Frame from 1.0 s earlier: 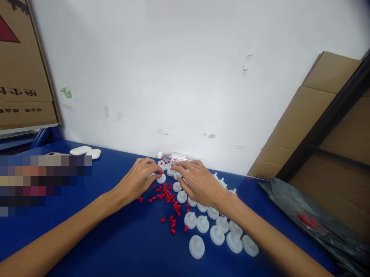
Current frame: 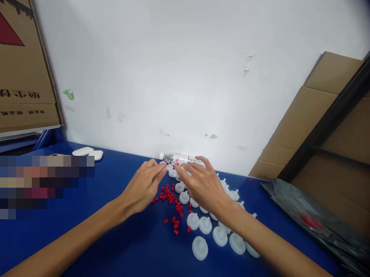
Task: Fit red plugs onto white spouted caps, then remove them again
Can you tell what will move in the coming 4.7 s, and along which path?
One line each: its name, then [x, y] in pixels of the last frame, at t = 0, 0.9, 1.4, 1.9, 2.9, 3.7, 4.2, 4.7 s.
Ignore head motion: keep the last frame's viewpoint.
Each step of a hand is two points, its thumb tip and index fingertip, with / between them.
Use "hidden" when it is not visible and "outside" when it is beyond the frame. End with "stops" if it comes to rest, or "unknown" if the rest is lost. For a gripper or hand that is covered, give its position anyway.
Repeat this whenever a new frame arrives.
white spouted cap: [179, 188] [179, 188] [179, 188] [179, 188] [179, 188] [173, 188] [167, 169] [162, 165]
left hand: [164, 168]/[159, 182] [148, 172]/[144, 179] [145, 181]/[143, 185] [160, 188]/[156, 192] [162, 173]/[157, 180] [155, 176]/[148, 189] [163, 174]/[162, 176] [162, 159]/[154, 174]
right hand: [182, 176]/[178, 170] [165, 172]/[166, 172] [170, 170]/[171, 169] [179, 175]/[181, 173] [170, 178]/[165, 174] [173, 195]/[175, 188] [164, 175]/[163, 172] [163, 166]/[154, 162]

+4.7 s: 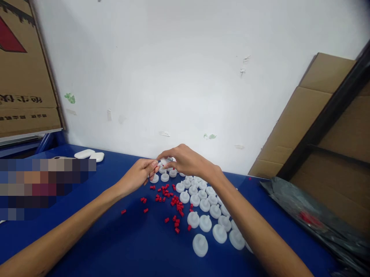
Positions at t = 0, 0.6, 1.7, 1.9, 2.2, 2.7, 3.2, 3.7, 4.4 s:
white spouted cap: [162, 165] hidden [182, 159] [184, 160] [182, 161] hidden hidden hidden hidden
white spouted cap: hidden hidden hidden hidden hidden hidden hidden [182, 170] [169, 166]
left hand: [162, 160]/[155, 174] [159, 163]/[152, 177] [158, 177]/[160, 180] [159, 176]/[160, 178] [158, 174]/[159, 177] [154, 178]/[150, 184] [154, 183]/[152, 187] [157, 175]/[149, 185] [165, 171]/[160, 175]
right hand: [164, 166]/[155, 162] [203, 141]/[195, 147] [185, 159]/[180, 156] [183, 161]/[183, 158] [182, 157]/[179, 152] [180, 166]/[183, 165] [181, 173]/[181, 173] [182, 168]/[185, 166] [167, 173]/[166, 169]

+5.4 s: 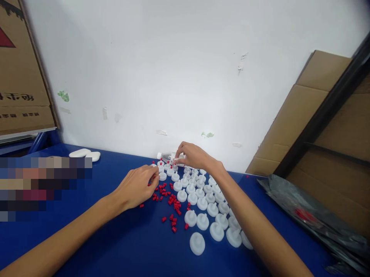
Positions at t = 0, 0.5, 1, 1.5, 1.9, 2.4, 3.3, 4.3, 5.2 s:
white spouted cap: [171, 172] [171, 172] [170, 167] [164, 165] [162, 165] [165, 168] [169, 173] stops
left hand: [158, 176]/[155, 183] [157, 183]/[157, 186] [159, 177]/[160, 180] [159, 168]/[154, 176] [159, 165]/[154, 176] [154, 157]/[148, 170] [153, 179]/[158, 180] [156, 165]/[155, 168] [149, 157]/[143, 167]
right hand: [176, 161]/[176, 159] [180, 166]/[179, 165] [172, 165]/[172, 166] [162, 170]/[161, 171] [160, 172]/[160, 167] [179, 146]/[178, 146] [170, 159]/[175, 165] [163, 165]/[159, 156] [163, 156]/[155, 155]

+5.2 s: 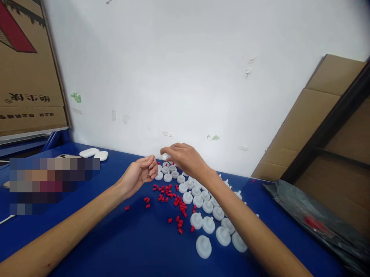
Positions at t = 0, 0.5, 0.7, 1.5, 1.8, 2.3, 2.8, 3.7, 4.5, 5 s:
left hand: [157, 157]/[151, 167] [166, 175]/[165, 181] [165, 176]/[166, 180] [165, 182]/[166, 184] [165, 180]/[165, 184] [164, 175]/[163, 183] [164, 166]/[162, 170] [161, 167]/[155, 177] [157, 181]/[160, 183] [156, 174]/[158, 178]
right hand: [171, 157]/[162, 155] [178, 160]/[181, 167] [179, 166]/[184, 170] [177, 164]/[170, 162] [180, 166]/[170, 164] [183, 169]/[170, 166] [171, 166]/[172, 164] [173, 159]/[172, 160] [171, 166]/[179, 174] [160, 170]/[168, 178]

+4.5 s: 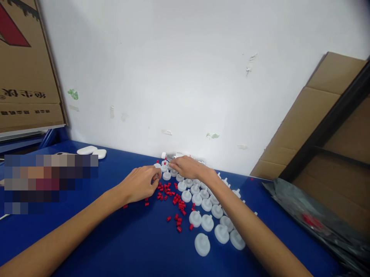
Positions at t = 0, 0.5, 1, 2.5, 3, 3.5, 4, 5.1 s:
white spouted cap: hidden hidden [165, 164] hidden hidden [154, 161] [150, 153] hidden
left hand: [156, 179]/[159, 181] [154, 172]/[157, 177] [160, 162]/[158, 162] [150, 179]/[151, 182] [149, 162]/[148, 169] [151, 157]/[152, 164] [147, 148]/[143, 160] [162, 161]/[161, 170]
right hand: [170, 164]/[178, 173] [159, 168]/[167, 176] [164, 167]/[161, 158] [165, 158]/[170, 167] [154, 164]/[164, 166] [151, 167]/[152, 159] [156, 154]/[151, 160] [167, 163]/[161, 168]

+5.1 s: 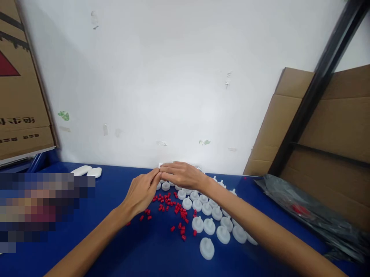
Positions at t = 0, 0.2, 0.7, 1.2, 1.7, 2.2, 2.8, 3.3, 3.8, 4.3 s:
white spouted cap: hidden hidden hidden hidden [153, 179] [153, 170] hidden hidden hidden hidden
left hand: [161, 172]/[160, 181] [157, 165]/[152, 181] [154, 177]/[155, 180] [152, 182]/[154, 181] [153, 187]/[151, 191] [150, 170]/[148, 173] [142, 165]/[137, 174] [138, 181]/[137, 189] [150, 184]/[148, 194] [151, 183]/[151, 188]
right hand: [166, 174]/[160, 179] [178, 158]/[173, 162] [162, 167]/[167, 172] [158, 172]/[161, 172] [150, 175]/[160, 181] [152, 175]/[146, 166] [155, 163]/[155, 165] [158, 167]/[165, 174] [230, 163]/[228, 173] [227, 170]/[213, 176]

